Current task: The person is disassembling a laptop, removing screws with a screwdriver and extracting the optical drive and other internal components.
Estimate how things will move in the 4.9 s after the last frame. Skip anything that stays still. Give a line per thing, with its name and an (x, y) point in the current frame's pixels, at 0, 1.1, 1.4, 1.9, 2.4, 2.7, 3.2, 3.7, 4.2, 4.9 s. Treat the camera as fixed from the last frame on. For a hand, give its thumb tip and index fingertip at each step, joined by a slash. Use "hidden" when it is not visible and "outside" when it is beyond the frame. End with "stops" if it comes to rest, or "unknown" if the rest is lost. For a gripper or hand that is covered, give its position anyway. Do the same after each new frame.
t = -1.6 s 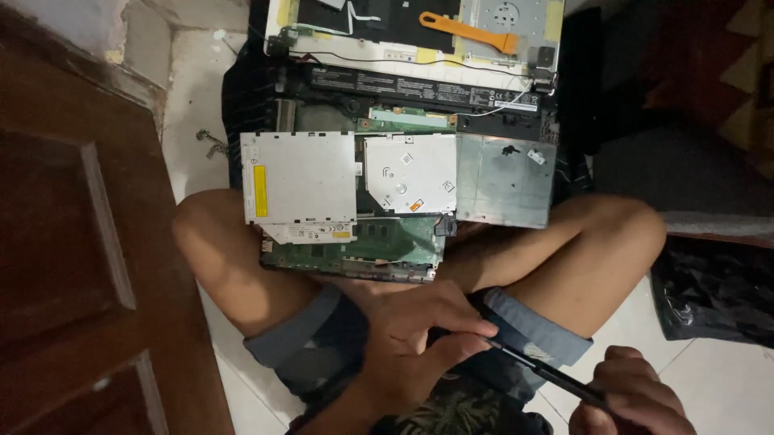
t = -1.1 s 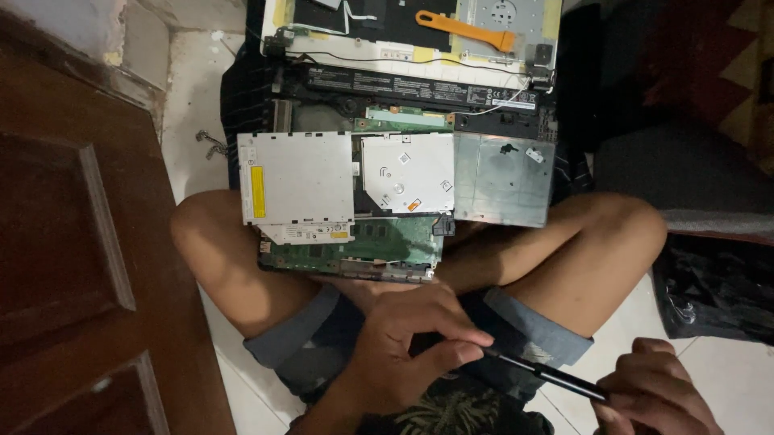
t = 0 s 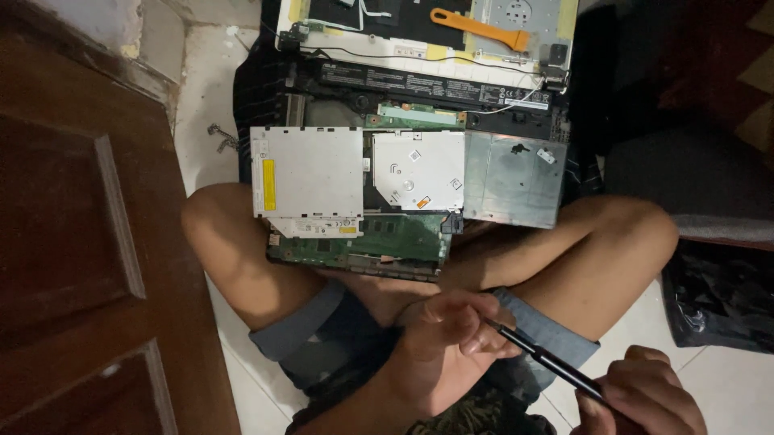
black precision screwdriver: (561, 369) (548, 359) (550, 363) (554, 348) (539, 333) (522, 322) (569, 238) (448, 111) (443, 116) (440, 113)
left hand: (470, 316)/(491, 309) (488, 322)/(479, 355) (485, 329)/(499, 324) (477, 316)/(494, 305) (475, 309)/(490, 303) (464, 298)/(474, 287) (386, 186)/(380, 158) (387, 141)/(372, 114) (384, 131)/(370, 120) (385, 132)/(371, 116)
right hand: (592, 389)/(610, 383) (567, 367)/(564, 363) (554, 370)/(567, 357) (563, 360)/(567, 334) (553, 338)/(544, 331) (544, 333)/(533, 318) (585, 242)/(597, 228) (487, 121)/(466, 99) (485, 143)/(455, 96) (473, 133)/(449, 100)

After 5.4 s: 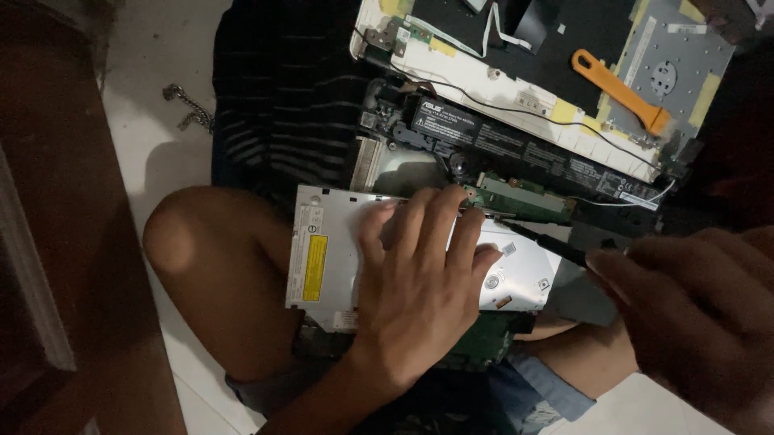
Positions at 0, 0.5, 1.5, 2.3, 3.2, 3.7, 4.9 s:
black precision screwdriver: (571, 253) (568, 245) (574, 250) (585, 238) (566, 240) (581, 240) (651, 330)
left hand: (496, 246)/(475, 215) (496, 248)/(477, 218) (495, 254)/(474, 215) (495, 253)/(475, 217) (494, 260)/(475, 220) (495, 260)/(479, 223) (489, 249)/(504, 230)
right hand: (617, 300)/(597, 258) (585, 286)/(585, 238) (573, 277)/(654, 317) (578, 279)/(653, 269) (561, 257)/(633, 289) (578, 269)/(648, 283) (669, 344)/(659, 343)

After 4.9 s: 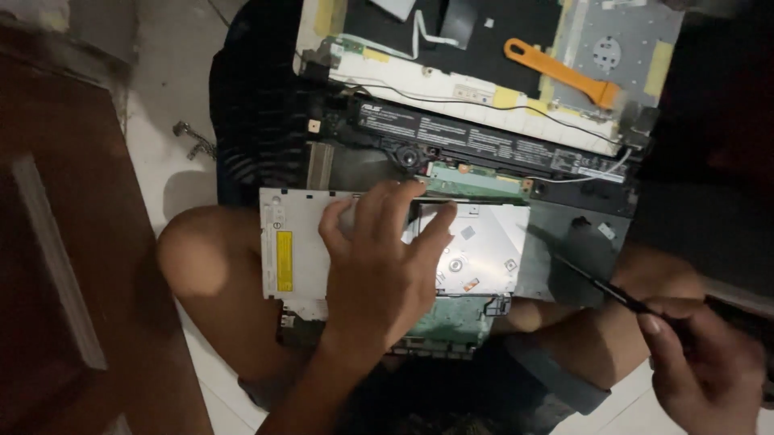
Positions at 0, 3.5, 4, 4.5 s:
black precision screwdriver: (631, 303) hidden hidden (721, 201)
silver optical drive with yellow label: (392, 248) (412, 252) stops
left hand: (441, 231)/(448, 210) (463, 234)/(465, 198) (464, 225)/(469, 193) (463, 244)/(470, 201)
right hand: (650, 315)/(642, 316) outside unknown

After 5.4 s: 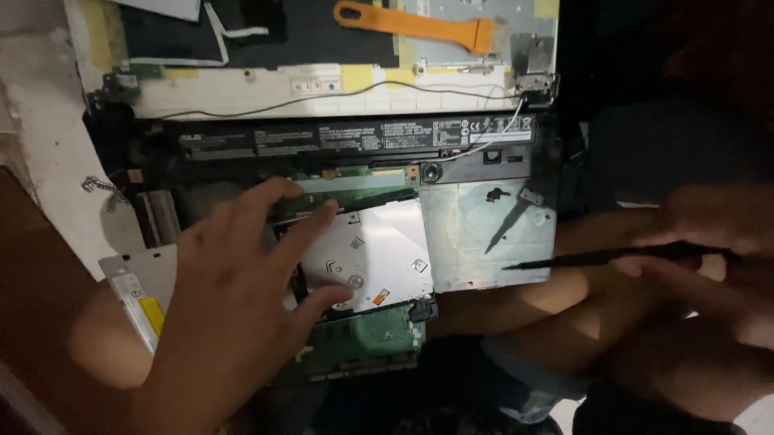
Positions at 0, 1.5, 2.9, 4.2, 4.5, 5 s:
black precision screwdriver: (619, 256) (587, 294) (556, 332) (444, 315) (390, 373) (390, 357)
left hand: (345, 293)/(330, 212) (402, 335)/(404, 329) (428, 389)/(402, 382) (322, 322)/(347, 311) (288, 351)/(302, 342) (286, 337)/(292, 321)
right hand: (623, 265)/(616, 263) (616, 296)/(598, 285) (646, 318)/(617, 289) (490, 312)/(492, 316) (426, 372)/(413, 335) (413, 352)/(405, 332)

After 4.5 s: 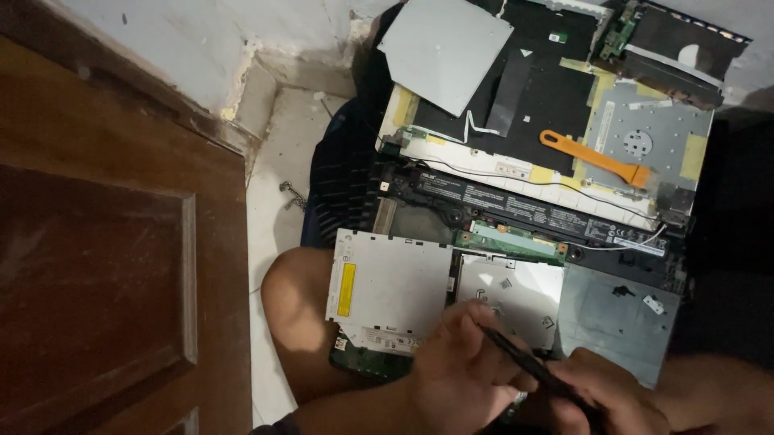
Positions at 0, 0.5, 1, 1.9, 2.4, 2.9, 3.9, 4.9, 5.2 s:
black precision screwdriver: (541, 372) (547, 357) (560, 365) (574, 376) (586, 379) (581, 371) (576, 367) (539, 355) (512, 353)
silver optical drive with yellow label: (443, 296) (443, 296) (443, 296) (443, 296) (443, 296) (443, 296) (443, 296) (433, 285) (423, 285)
left hand: (470, 325)/(493, 317) (476, 312)/(480, 305) (492, 336)/(478, 320) (502, 366)/(483, 350) (511, 372)/(496, 354) (506, 356)/(499, 337) (502, 346)/(499, 334) (462, 310)/(478, 263) (453, 308)/(470, 263)
right hand: (563, 389)/(551, 360) (560, 364)/(552, 350) (568, 368)/(570, 353) (606, 398)/(609, 375) (612, 406)/(615, 377) (602, 399)/(606, 361) (596, 393)/(577, 350) (573, 401)/(553, 361) (532, 395)/(524, 357)

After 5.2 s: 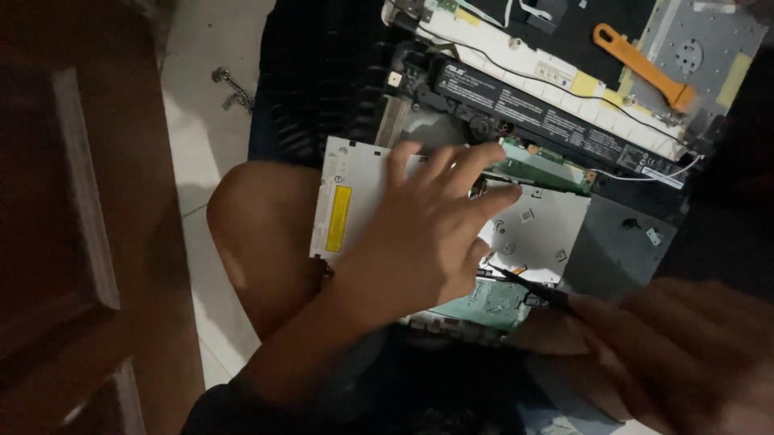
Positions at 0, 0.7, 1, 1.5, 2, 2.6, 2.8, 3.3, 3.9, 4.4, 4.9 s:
black precision screwdriver: (560, 300) (576, 309) (620, 354) (733, 365) (713, 373) (635, 314) (609, 284) (617, 291) (615, 291) (611, 290) (582, 273)
silver optical drive with yellow label: (445, 217) (433, 224) (434, 228) (451, 231) (475, 235) (489, 243) (483, 242) (474, 246) (481, 252) (509, 267) (476, 240)
left hand: (481, 246)/(511, 193) (467, 266)/(512, 218) (503, 289)/(502, 290) (603, 317)/(561, 295) (642, 273)/(641, 242) (553, 285)/(554, 215) (550, 285)/(543, 210) (552, 293)/(544, 220) (548, 302)/(551, 230) (603, 328)/(578, 235) (499, 260)/(476, 209)
right hand: (585, 346)/(575, 304) (598, 349)/(585, 304) (624, 371)/(625, 340) (748, 375)/(750, 370) (723, 379)/(723, 369) (616, 329)/(614, 292) (589, 293)/(592, 252) (573, 293)/(582, 259) (584, 304)/(595, 258) (592, 308)/(578, 254) (553, 287)/(564, 263)

